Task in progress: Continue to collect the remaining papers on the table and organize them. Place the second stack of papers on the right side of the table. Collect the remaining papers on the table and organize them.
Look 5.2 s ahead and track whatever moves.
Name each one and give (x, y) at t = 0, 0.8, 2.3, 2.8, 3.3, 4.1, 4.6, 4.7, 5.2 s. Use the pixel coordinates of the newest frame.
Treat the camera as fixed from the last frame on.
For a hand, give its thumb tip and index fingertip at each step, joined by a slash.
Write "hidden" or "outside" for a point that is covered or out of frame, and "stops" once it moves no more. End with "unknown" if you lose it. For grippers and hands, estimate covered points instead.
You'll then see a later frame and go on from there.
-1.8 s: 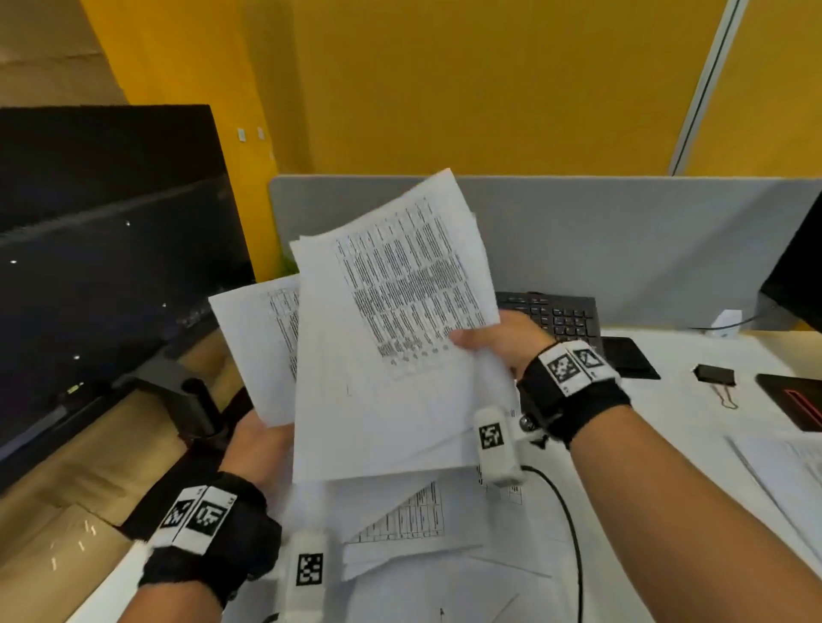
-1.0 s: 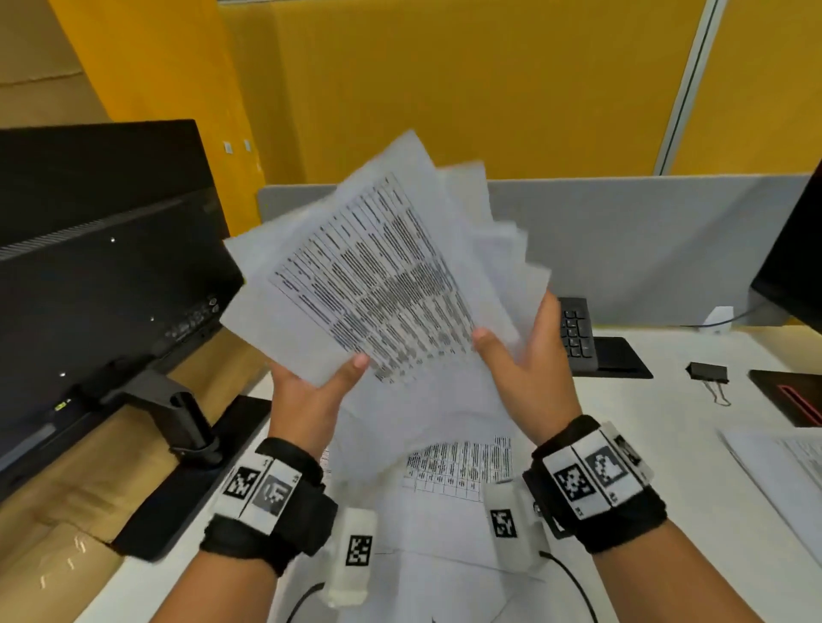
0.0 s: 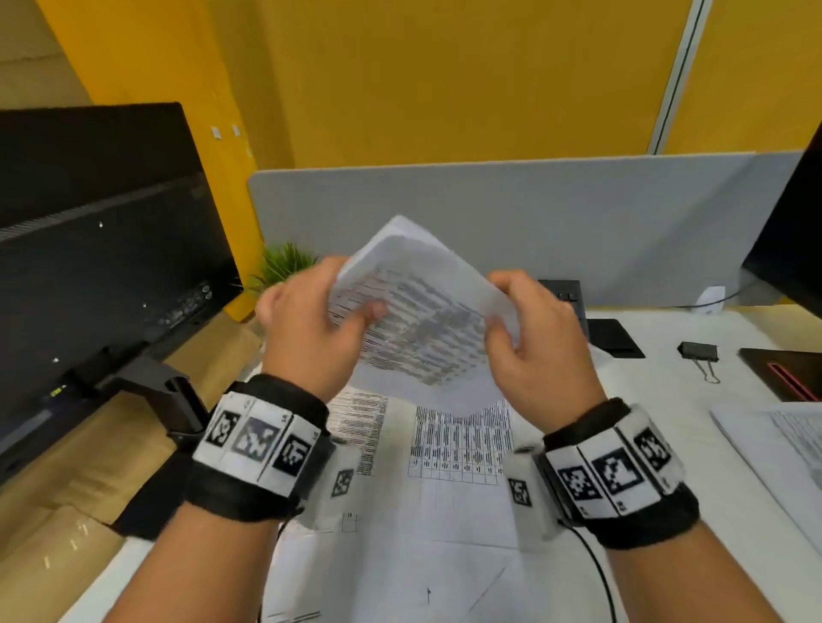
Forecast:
stack of printed papers: (421, 321) (421, 352) hidden hidden (718, 418) stops
stack of printed papers: (456, 469) (456, 469) (456, 469) (456, 469) (456, 469) (484, 393) (470, 379) (486, 394) (477, 408)
left hand: (384, 298)/(361, 251) (340, 334)/(343, 311) unknown
right hand: (488, 315)/(477, 288) (512, 318)/(586, 213) unknown

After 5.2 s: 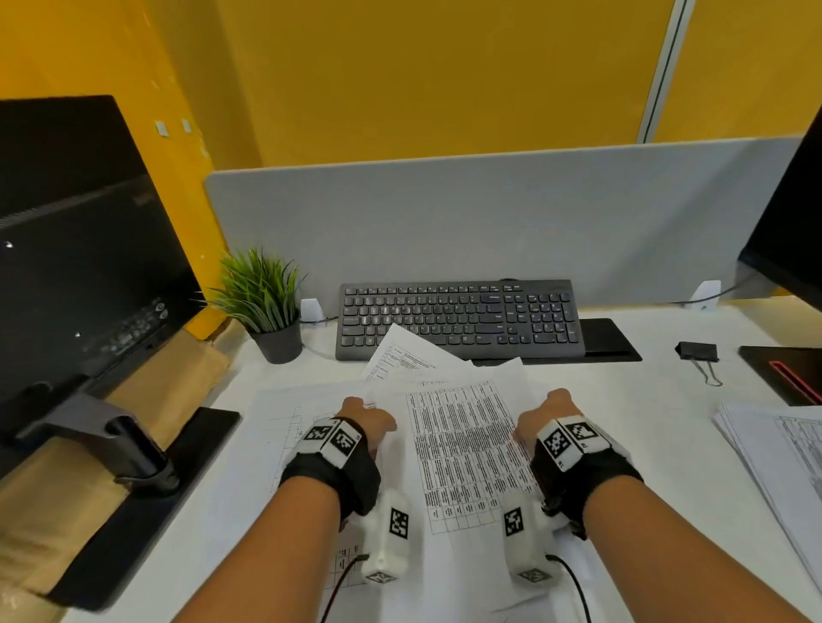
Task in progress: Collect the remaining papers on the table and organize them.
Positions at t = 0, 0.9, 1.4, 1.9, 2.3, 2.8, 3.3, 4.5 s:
stack of printed papers: (465, 469) (230, 435) (193, 427) (151, 439) (185, 450) (206, 443) (220, 460) (243, 452)
left hand: (391, 423)/(357, 406) (175, 458)/(160, 448) (133, 454)/(122, 433) (88, 467)/(76, 447) (116, 473)/(110, 459) (140, 466)/(136, 452) (151, 478)/(145, 462) (171, 486)/(159, 471)
right hand: (521, 426)/(545, 406) (454, 522)/(427, 443) (394, 470)/(386, 441) (407, 469)/(449, 409) (409, 388)/(413, 383) (402, 432)/(399, 392) (418, 405)/(399, 371) (394, 440)/(402, 419)

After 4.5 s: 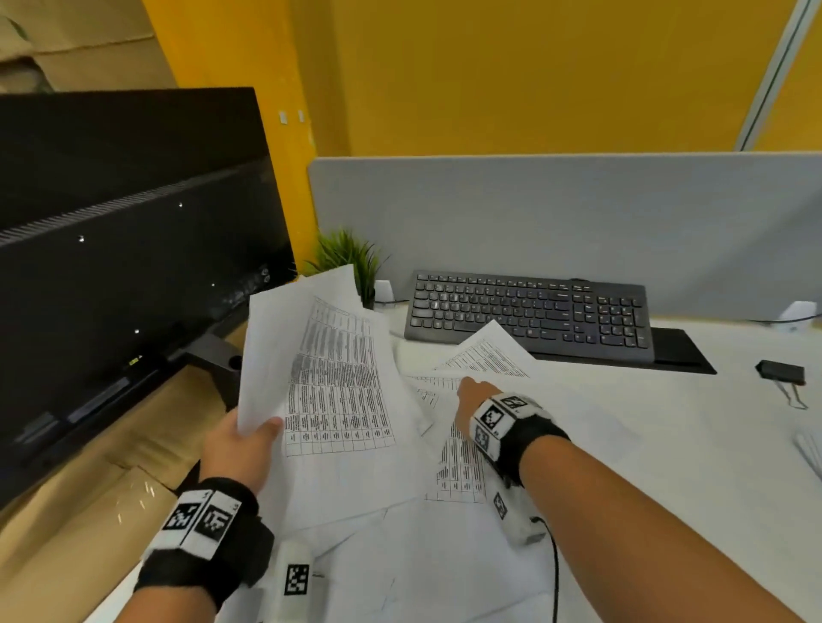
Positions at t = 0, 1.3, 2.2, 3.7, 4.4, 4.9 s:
stack of printed papers: (337, 398) (327, 382) (485, 423) (513, 351) (487, 392) (522, 313)
left hand: (279, 417)/(267, 405) (272, 397)/(263, 388) (408, 366)/(407, 370) (447, 304)/(404, 233) (382, 374)/(382, 359) (438, 299)/(349, 249)
right hand: (461, 412)/(467, 396) (514, 267)/(517, 227) (543, 344)/(559, 312) (567, 295)/(545, 269) (589, 372)/(609, 324) (590, 289)/(589, 280)

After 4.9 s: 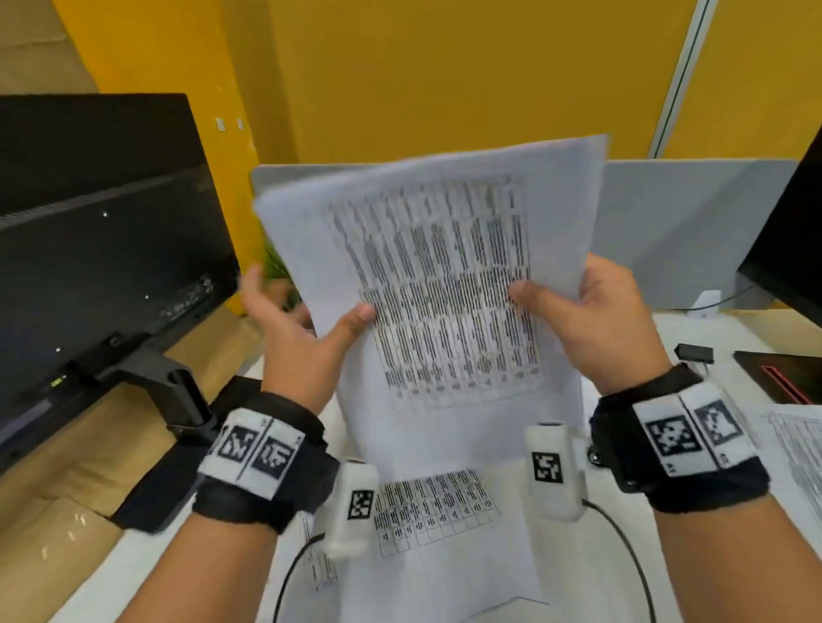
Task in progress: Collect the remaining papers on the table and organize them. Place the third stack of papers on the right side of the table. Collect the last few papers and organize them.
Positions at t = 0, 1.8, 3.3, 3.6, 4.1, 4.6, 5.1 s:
stack of printed papers: (443, 308) (770, 456) stops
stack of printed papers: (434, 533) (434, 533) (411, 467) (406, 449) (433, 471) (568, 357) (465, 368)

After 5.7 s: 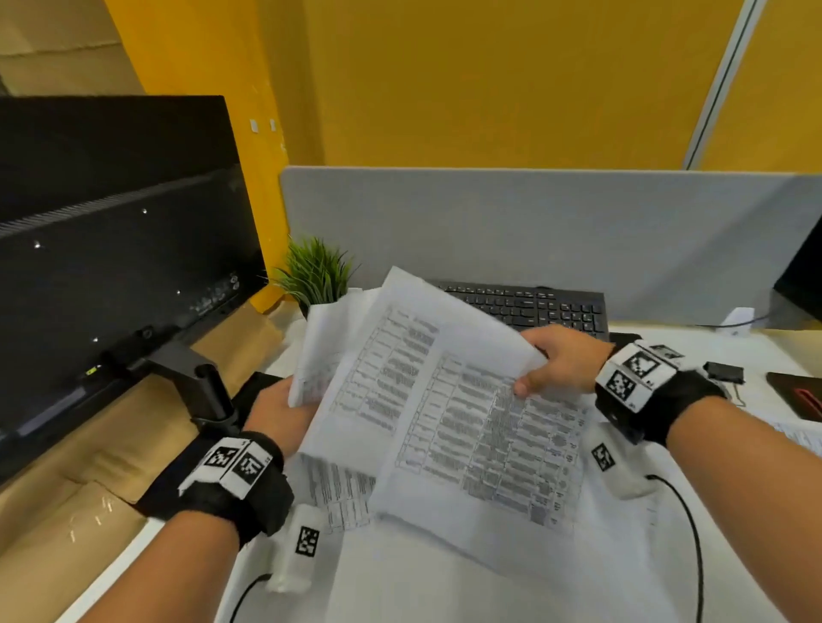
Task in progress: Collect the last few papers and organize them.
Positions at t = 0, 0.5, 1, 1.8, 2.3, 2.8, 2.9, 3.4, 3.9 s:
stack of printed papers: (462, 430) (461, 208) (447, 460) (450, 382) (461, 358) (464, 370) (472, 373) (487, 383) (502, 314)
left hand: (331, 397)/(329, 398) (338, 412)/(327, 392) (401, 398)/(391, 398) (391, 352)/(378, 330) (396, 353)/(388, 335) (414, 308)/(405, 282) (389, 324)/(391, 303) (384, 372)/(390, 370) (419, 311)/(357, 266)
right hand: (511, 396)/(503, 369) (567, 196)/(553, 163) (483, 436)/(494, 429) (528, 355)/(544, 332) (528, 378)/(535, 351) (557, 328)/(542, 298) (604, 338)/(640, 287) (598, 405)/(623, 371) (584, 313)/(588, 293)

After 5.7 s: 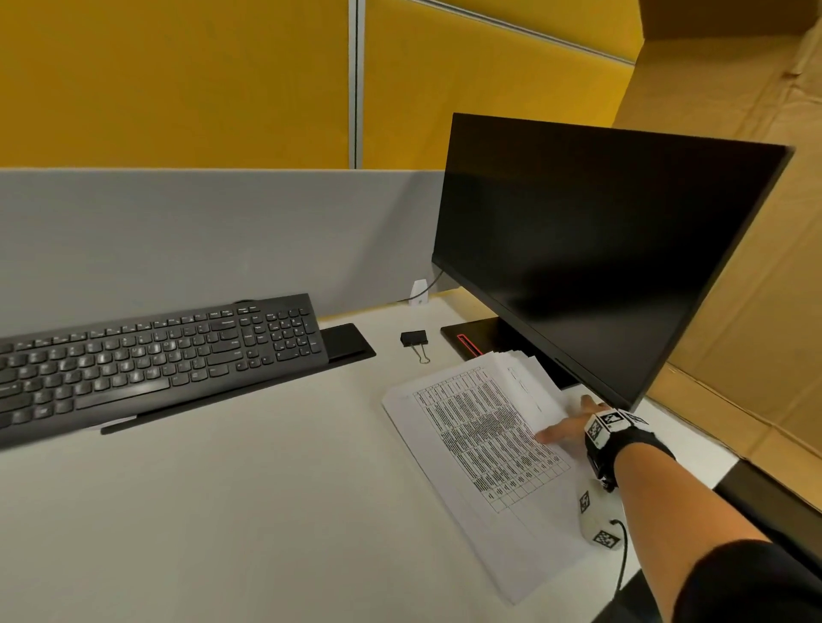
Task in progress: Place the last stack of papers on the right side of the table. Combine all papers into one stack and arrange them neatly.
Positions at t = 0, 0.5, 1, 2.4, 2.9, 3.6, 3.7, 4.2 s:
stack of printed papers: hidden hidden hidden (134, 421) (82, 376) (95, 407) (103, 430) outside

